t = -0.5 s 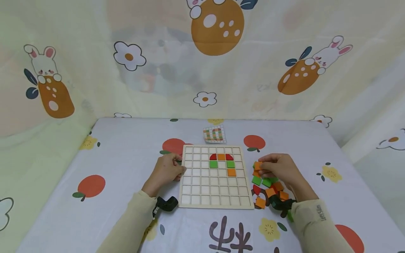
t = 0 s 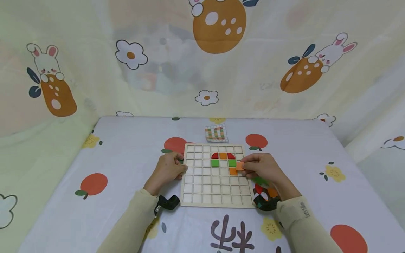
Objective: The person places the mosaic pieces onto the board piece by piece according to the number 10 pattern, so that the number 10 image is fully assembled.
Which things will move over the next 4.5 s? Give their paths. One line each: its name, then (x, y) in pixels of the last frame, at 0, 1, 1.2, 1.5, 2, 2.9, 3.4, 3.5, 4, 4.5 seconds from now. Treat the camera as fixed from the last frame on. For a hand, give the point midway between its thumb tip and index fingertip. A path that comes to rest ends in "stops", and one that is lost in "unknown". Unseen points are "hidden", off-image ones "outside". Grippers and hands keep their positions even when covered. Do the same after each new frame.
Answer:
orange square tile: (240, 166) (219, 168) (217, 170) stops
green square tile: (260, 165) (260, 165) (260, 165) (260, 165) (260, 165) (259, 165) (258, 166) (258, 166) (251, 166) (240, 175)
right hand: (246, 162) (226, 164) (225, 165) (224, 166) (224, 167) (259, 159) (262, 164) (262, 163) (257, 161) (246, 170)

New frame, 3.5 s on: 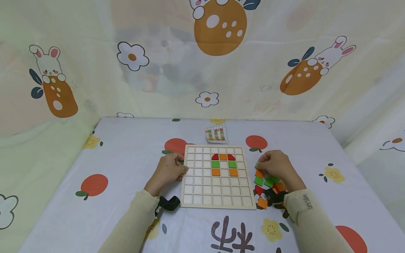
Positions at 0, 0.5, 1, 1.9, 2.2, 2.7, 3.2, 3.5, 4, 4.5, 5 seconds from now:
green square tile: (258, 167) (251, 167) (240, 176) (234, 180) stops
green square tile: (275, 179) hidden hidden hidden hidden hidden hidden hidden (273, 177) (271, 175) (241, 179)
right hand: (262, 164) (257, 162) (246, 171) (242, 175) (242, 175) (242, 175) (258, 167) (266, 169) (276, 174) (275, 171) (248, 173)

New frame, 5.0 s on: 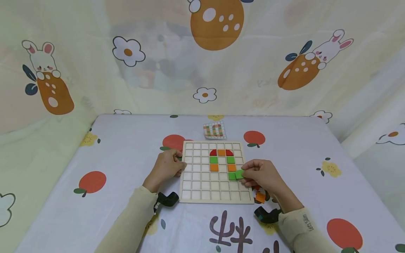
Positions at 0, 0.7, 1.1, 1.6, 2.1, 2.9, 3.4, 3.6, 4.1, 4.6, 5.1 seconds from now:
green square tile: (239, 174) (218, 174) (215, 174) stops
orange square tile: (257, 169) (257, 169) (257, 169) (257, 169) (257, 169) (256, 169) (256, 169) (257, 169) (251, 168) (235, 179) (227, 183)
right hand: (246, 169) (226, 168) (223, 169) (223, 170) (227, 168) (260, 168) (260, 167) (261, 166) (256, 164) (242, 174) (235, 178)

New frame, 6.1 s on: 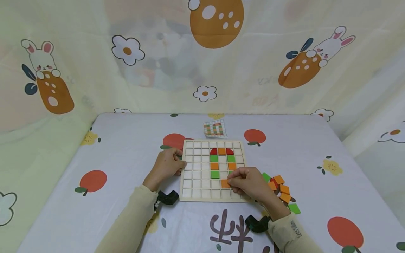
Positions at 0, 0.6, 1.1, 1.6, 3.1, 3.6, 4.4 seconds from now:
red quarter-circle tile: hidden hidden (256, 184) (256, 184) (216, 182) stops
right hand: (233, 179) (240, 174) (262, 181) (262, 184) (224, 179) (223, 178) (223, 181)

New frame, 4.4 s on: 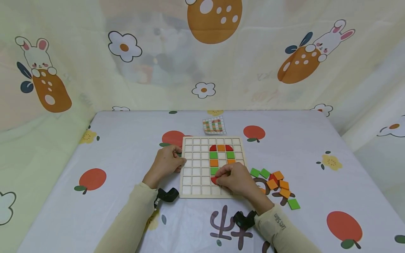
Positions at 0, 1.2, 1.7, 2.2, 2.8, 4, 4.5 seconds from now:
red quarter-circle tile: (273, 179) (272, 177) (273, 177) (268, 180) (242, 179) (234, 179) (233, 179)
right hand: (222, 178) (270, 172) (275, 177) (272, 176) (248, 174) (241, 174) (242, 174)

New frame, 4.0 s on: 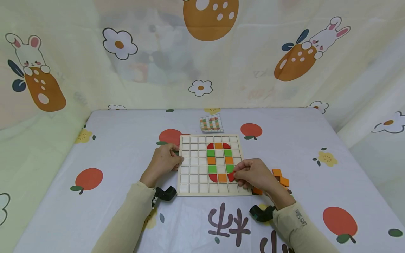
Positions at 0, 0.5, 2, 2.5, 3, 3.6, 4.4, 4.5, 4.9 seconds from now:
orange square tile: (277, 172) (277, 172) (276, 172) (278, 174) (243, 154) (198, 145) (187, 145) stops
right hand: (239, 172) (240, 171) (281, 170) (280, 173) (249, 150) (207, 141) (195, 141) stops

